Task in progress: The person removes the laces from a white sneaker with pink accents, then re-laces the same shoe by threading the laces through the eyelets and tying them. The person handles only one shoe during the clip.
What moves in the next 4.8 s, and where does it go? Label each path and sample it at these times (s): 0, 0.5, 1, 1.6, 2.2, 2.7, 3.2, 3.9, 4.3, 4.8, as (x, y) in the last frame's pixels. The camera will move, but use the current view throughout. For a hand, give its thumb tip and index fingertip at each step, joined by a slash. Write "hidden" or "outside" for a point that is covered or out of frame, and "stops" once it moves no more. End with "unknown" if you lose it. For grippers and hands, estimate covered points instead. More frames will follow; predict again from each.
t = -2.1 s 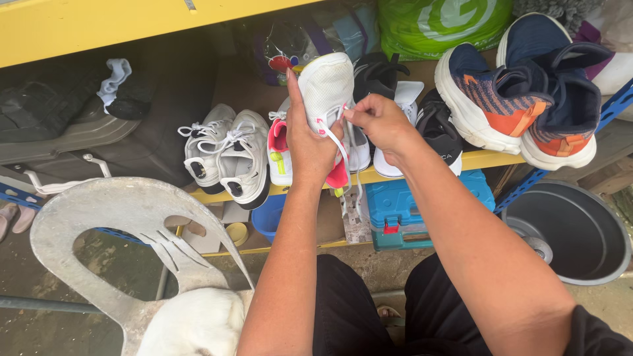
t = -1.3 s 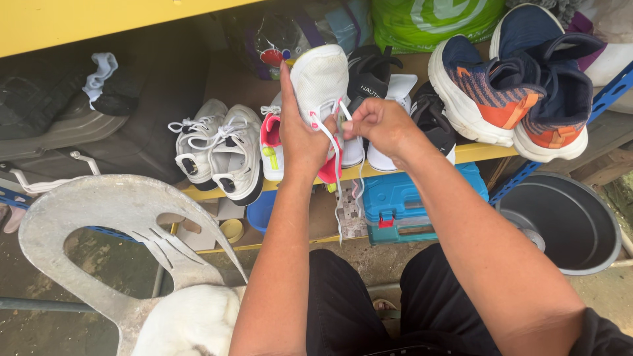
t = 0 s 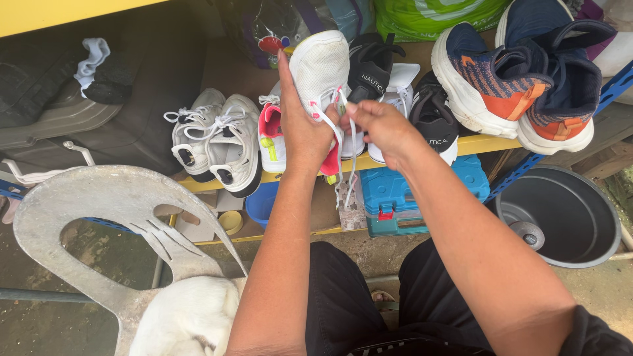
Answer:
white sneaker with pink accents: (322, 92) (330, 89) (316, 85) (308, 89) (321, 87) (321, 89) (323, 101) (321, 128) (316, 138) (316, 144)
white shoelace: (346, 119) (358, 143) (365, 148) (347, 150) (335, 108) (338, 121) (336, 103) (337, 125) (340, 124) (330, 126)
left hand: (332, 109)/(278, 50) (344, 103)/(357, 99) (322, 64)/(329, 66) (293, 53)/(309, 63) (329, 85)/(338, 76) (342, 107)/(280, 45) (354, 127)/(299, 50) (312, 126)/(335, 99) (326, 140)/(331, 91) (331, 139)/(326, 85)
right hand: (349, 107)/(342, 121) (362, 146)/(359, 162) (405, 198)/(399, 213) (403, 219)/(397, 225) (337, 91)/(329, 96) (336, 101)/(340, 94) (338, 108)/(340, 111) (343, 125)/(345, 129) (346, 121)/(348, 128) (329, 129)/(331, 134)

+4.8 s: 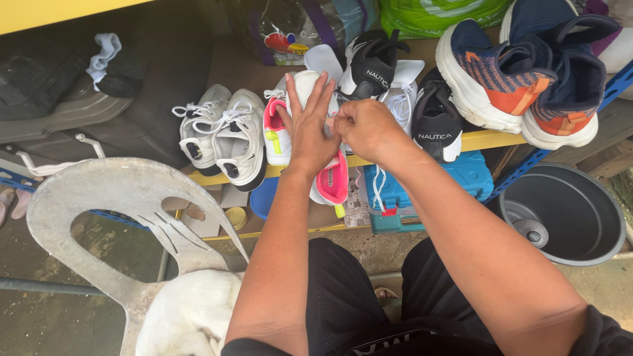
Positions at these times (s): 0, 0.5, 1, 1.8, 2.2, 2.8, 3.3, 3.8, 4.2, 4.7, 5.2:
white sneaker with pink accents: (322, 138) (325, 139) (327, 138) (327, 135) (328, 135) (327, 133) (323, 132) (315, 122) (317, 125) (317, 132) (343, 125)
white shoelace: (336, 121) (341, 125) (357, 137) (469, 98) (500, 108) (340, 158) (333, 152) (342, 126) (345, 114) (342, 120) (367, 116)
left hand: (337, 134)/(334, 79) (335, 113)/(344, 94) (327, 96)/(340, 96) (317, 98)/(329, 81) (318, 98)/(327, 77) (330, 96)/(338, 86) (339, 111)/(328, 74) (338, 135)/(321, 120) (348, 161)/(350, 133) (307, 137)/(307, 145) (353, 178)/(326, 129)
right hand: (335, 124)/(338, 129) (346, 126)/(345, 141) (376, 145)/(371, 159) (614, 104)/(585, 139) outside/(625, 148) (392, 146)/(391, 148) (330, 126)/(325, 110) (326, 106)/(322, 111) (328, 97)/(329, 103) (331, 103)/(326, 104) (357, 99)/(350, 100)

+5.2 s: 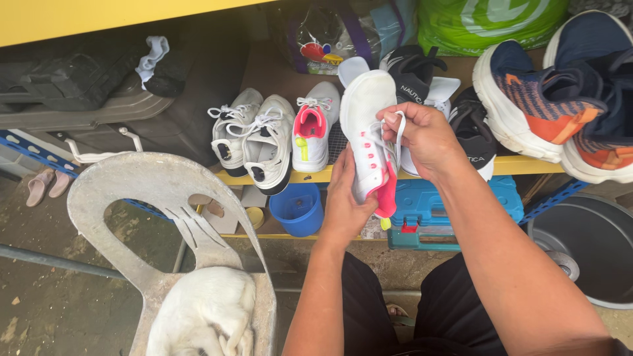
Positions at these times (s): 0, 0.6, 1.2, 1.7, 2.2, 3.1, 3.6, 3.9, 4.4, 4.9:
white sneaker with pink accents: (371, 140) (373, 147) (403, 141) (394, 144) (393, 155) (393, 156) (362, 154) (296, 148) (288, 157) (325, 170)
white shoelace: (396, 133) (421, 143) (411, 150) (409, 173) (394, 167) (404, 179) (407, 170) (396, 172) (415, 190) (449, 209)
left hand: (376, 194)/(353, 144) (343, 183)/(342, 145) (355, 183)/(366, 143) (348, 177)/(331, 176) (356, 176)/(360, 173) (361, 172)/(380, 152) (350, 164)/(360, 149) (293, 153)/(294, 138) (302, 157)/(302, 146) (350, 168)/(357, 157)
right hand: (387, 116)/(380, 116) (459, 129)/(450, 113) (437, 141)/(422, 152) (422, 153)/(417, 158) (412, 166)/(406, 171) (421, 165)/(416, 166) (426, 179)/(421, 183) (442, 201)/(443, 209) (512, 184)/(512, 192) (599, 130)/(560, 128)

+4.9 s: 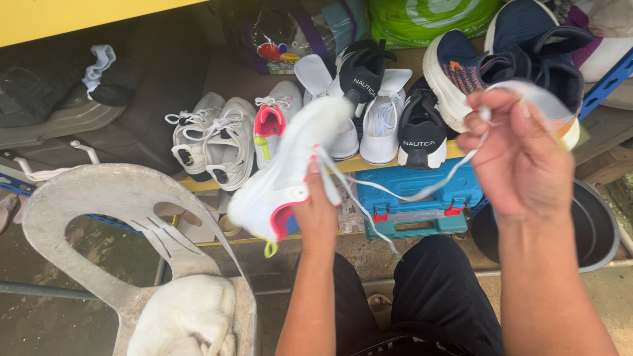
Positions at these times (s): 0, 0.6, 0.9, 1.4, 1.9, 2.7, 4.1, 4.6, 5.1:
white sneaker with pink accents: (290, 170) (275, 178) (345, 167) (352, 171) (362, 173) (381, 164) (350, 200) (364, 222) (363, 212)
white shoelace: (405, 196) (433, 194) (431, 193) (394, 183) (399, 165) (413, 161) (372, 209) (401, 178) (370, 206)
left hand: (314, 166)/(321, 155) (289, 183)/(300, 171) (354, 176)/(368, 161) (359, 176)/(378, 162) (370, 185)/(388, 165) (394, 188)/(406, 168) (351, 185)/(362, 210) (364, 202)/(375, 220) (336, 184)/(356, 183)
right hand: (527, 109)/(495, 110) (533, 103)/(568, 86) (440, 140)/(437, 128) (399, 183)/(392, 169) (397, 179)/(398, 172) (410, 174)/(416, 168) (452, 135)/(466, 104) (433, 118)/(435, 113) (432, 152)/(440, 146)

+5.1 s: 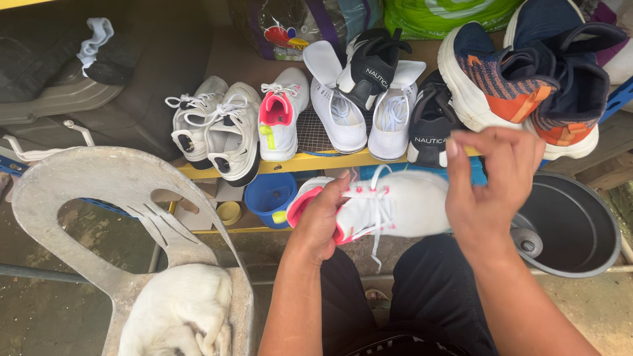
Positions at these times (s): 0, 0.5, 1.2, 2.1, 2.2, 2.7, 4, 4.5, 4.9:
white sneaker with pink accents: (368, 206) (357, 164) (351, 157) (359, 163) (349, 162) (354, 191) (366, 135) (366, 155) (366, 161)
white shoelace: (376, 200) (365, 161) (370, 164) (379, 160) (376, 160) (378, 190) (378, 137) (378, 147) (377, 152)
left hand: (342, 176)/(362, 175) (337, 164)/(358, 149) (355, 198)/(358, 155) (381, 195)/(380, 159) (371, 187)/(371, 157) (362, 209)/(376, 192) (361, 131)/(355, 120) (359, 123)/(363, 130) (365, 152)/(340, 136)
right hand: (446, 145)/(456, 140) (383, 187)/(390, 190) (381, 185)/(387, 178) (397, 179)/(404, 177) (397, 186)/(393, 172) (396, 178)/(376, 168) (384, 125)/(389, 122) (382, 124)/(390, 120) (373, 132)/(382, 129)

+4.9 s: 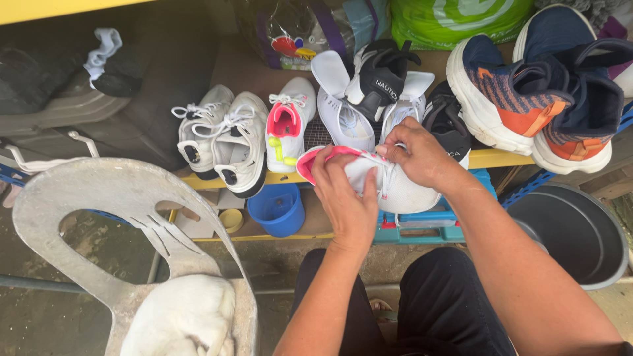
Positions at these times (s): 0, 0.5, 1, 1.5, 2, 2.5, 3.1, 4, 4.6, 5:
white sneaker with pink accents: (374, 180) (371, 180) (373, 183) (366, 187) (367, 194) (369, 206) (373, 220) (335, 176) (328, 139) (361, 153)
white shoelace: (385, 170) (385, 175) (388, 176) (383, 187) (385, 196) (387, 202) (396, 216) (374, 167) (371, 183) (377, 166)
left hand: (374, 172)/(348, 156) (378, 176)/(375, 178) (379, 181)/(378, 181) (339, 174)/(328, 177) (349, 184)/(346, 187) (346, 190)/(352, 191) (367, 200)/(376, 203) (323, 204)/(326, 181) (286, 162)/(303, 141) (312, 171)/(336, 155)
right hand: (380, 150)/(390, 147) (382, 162)/(390, 157) (385, 158)/(392, 163) (381, 161)/(391, 156) (379, 168)/(388, 163) (379, 178)/(384, 171) (382, 191)/(389, 185) (400, 179)/(400, 167) (398, 219)/(398, 212) (386, 181)/(393, 171)

